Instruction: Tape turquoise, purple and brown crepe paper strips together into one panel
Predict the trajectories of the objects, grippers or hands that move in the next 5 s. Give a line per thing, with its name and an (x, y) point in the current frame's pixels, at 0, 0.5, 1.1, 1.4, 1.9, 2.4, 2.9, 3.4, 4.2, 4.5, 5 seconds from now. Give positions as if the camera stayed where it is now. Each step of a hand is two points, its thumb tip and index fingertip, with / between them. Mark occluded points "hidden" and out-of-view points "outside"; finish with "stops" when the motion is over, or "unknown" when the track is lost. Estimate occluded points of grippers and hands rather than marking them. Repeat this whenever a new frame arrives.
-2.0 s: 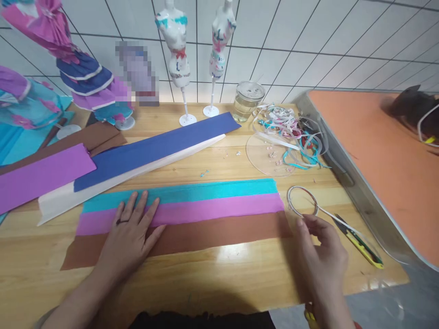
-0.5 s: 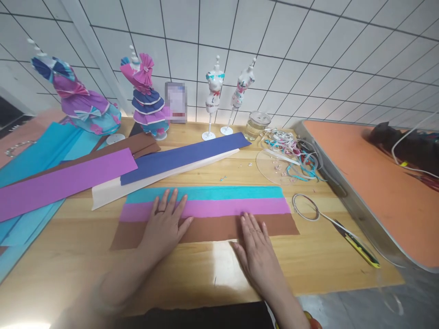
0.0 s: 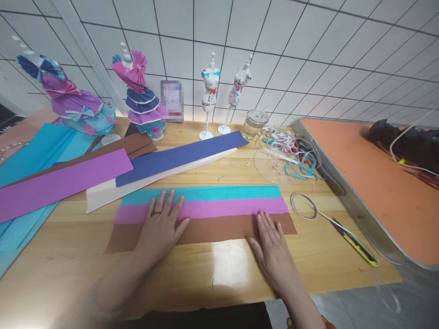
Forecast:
right hand: (248, 240)/(256, 215) (269, 234)/(276, 212) (263, 235)/(273, 212) (248, 237)/(252, 211) (259, 185)/(255, 184) (257, 185)/(258, 189) (253, 194)/(252, 185) (230, 247)/(236, 218) (267, 239)/(273, 216) (260, 231)/(265, 207) (264, 236)/(254, 216)

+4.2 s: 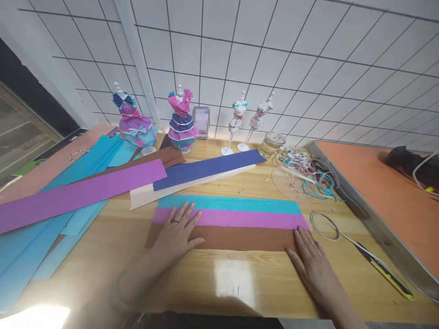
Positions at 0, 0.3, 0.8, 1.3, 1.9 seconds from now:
left hand: (202, 240)/(202, 213) (203, 242)/(201, 214) (184, 237)/(182, 210) (198, 236)/(194, 206) unknown
right hand: (289, 254)/(294, 231) (282, 245)/(286, 222) (285, 251)/(275, 230) unknown

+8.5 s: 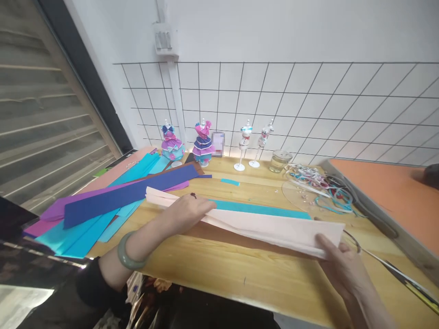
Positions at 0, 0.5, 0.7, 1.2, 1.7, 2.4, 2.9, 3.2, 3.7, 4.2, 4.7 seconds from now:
pale pink crepe paper sheet: (237, 225) (208, 204) (208, 200) (209, 240) (210, 240) (207, 258) (209, 263) (210, 259) (224, 242) (228, 243) (231, 239)
right hand: (324, 235)/(309, 222) (279, 215)/(277, 211) (283, 214)/(279, 208) (291, 279)/(282, 258) (261, 250)/(256, 243) (269, 316)/(260, 299) (260, 242)/(256, 235) (261, 237)/(258, 234) (271, 210)/(269, 211) (268, 214)/(266, 214) (268, 217)/(265, 214)

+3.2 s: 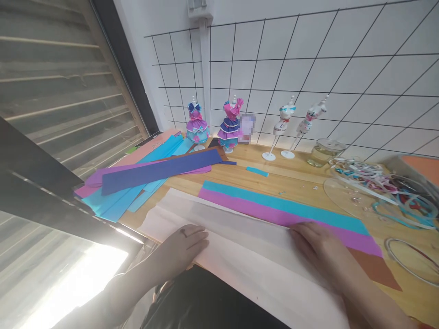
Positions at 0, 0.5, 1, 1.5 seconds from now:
pale pink crepe paper sheet: (232, 247) (248, 233) (253, 234) (255, 231)
left hand: (194, 250)/(211, 244) (215, 239)/(227, 234) (223, 207)/(228, 198) (223, 189)/(227, 192)
right hand: (295, 235)/(289, 232) (312, 207)/(306, 208) (306, 212)/(302, 211) (305, 215)/(300, 210)

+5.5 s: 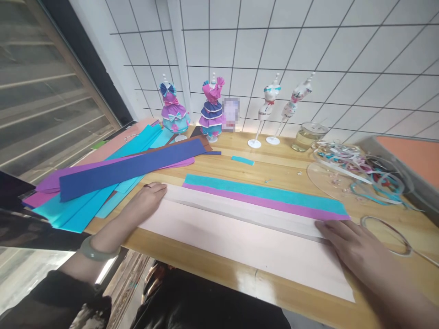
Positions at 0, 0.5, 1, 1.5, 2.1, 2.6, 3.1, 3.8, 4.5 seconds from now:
left hand: (161, 194)/(170, 193) (160, 197)/(173, 191) (183, 198)/(178, 185) (198, 196)/(180, 180) (199, 200)/(185, 181) stops

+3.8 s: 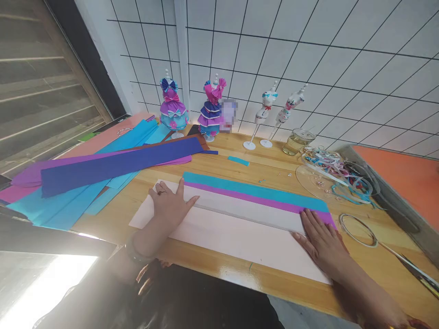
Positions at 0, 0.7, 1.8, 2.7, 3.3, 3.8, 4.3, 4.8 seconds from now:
left hand: (195, 196)/(181, 178) (197, 198)/(180, 180) (217, 224)/(217, 198) (174, 200)/(172, 183) (173, 200)/(172, 183) (240, 215)/(228, 192) (246, 232)/(243, 205) (180, 201)/(175, 183)
right hand: (299, 238)/(302, 214) (201, 232)/(209, 203) (243, 232)/(249, 204) (263, 233)/(267, 207) (289, 236)/(295, 212) (289, 237)/(295, 212) (289, 237)/(296, 211) (292, 241)/(295, 214)

